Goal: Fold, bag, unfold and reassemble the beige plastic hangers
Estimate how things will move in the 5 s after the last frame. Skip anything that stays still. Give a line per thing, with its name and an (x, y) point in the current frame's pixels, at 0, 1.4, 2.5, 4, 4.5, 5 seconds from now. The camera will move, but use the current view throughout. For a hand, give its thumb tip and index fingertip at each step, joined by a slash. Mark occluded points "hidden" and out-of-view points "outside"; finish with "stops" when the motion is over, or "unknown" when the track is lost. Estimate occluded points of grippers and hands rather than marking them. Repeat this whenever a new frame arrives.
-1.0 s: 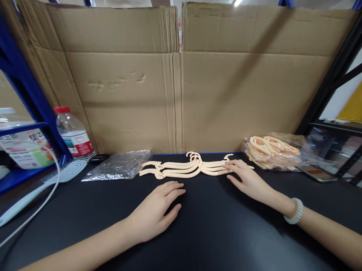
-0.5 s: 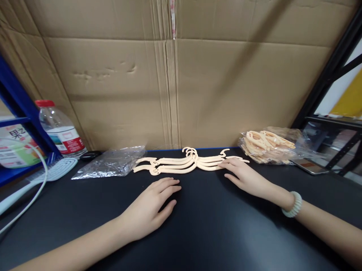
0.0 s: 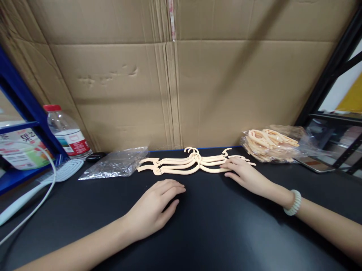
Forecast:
beige plastic folding hanger: (199, 164) (212, 151) (195, 163) (185, 161) stops
left hand: (176, 201)/(187, 193) (166, 178)/(164, 168) (173, 184)/(178, 179) (169, 178)/(172, 174) stops
right hand: (226, 173)/(221, 170) (233, 166)/(232, 166) (229, 170)/(228, 171) (344, 156)/(342, 149) unknown

